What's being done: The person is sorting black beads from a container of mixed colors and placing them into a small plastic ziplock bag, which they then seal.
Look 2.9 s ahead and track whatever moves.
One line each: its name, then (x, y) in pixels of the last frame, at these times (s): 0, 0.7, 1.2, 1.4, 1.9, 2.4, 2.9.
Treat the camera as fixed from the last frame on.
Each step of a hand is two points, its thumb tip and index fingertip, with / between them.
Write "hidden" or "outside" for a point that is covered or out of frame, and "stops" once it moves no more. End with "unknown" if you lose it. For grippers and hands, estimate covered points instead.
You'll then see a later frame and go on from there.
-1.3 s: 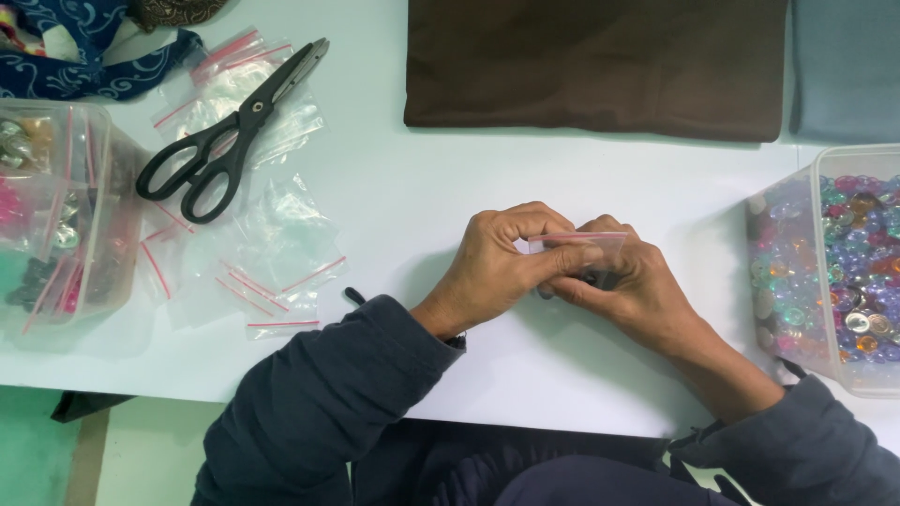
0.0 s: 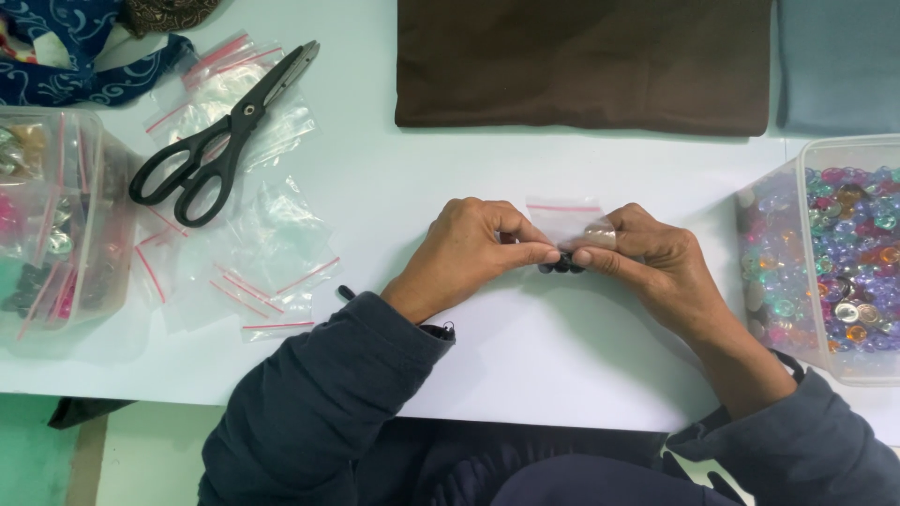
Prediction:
small ziplock bag of black beads: (567, 236) (577, 251) (567, 250) (564, 248) (376, 326) (155, 338) (41, 174)
left hand: (555, 257)/(550, 245) (571, 258)/(561, 248) (557, 240)/(555, 226) (549, 242)/(550, 233) (332, 332)/(354, 310) (69, 357)/(97, 333) outside
right hand: (574, 253)/(570, 254) (595, 246)/(587, 233) (569, 274)/(562, 263) (576, 267)/(565, 265) (411, 322)/(402, 336) (192, 338)/(166, 288) (32, 158)/(27, 139)

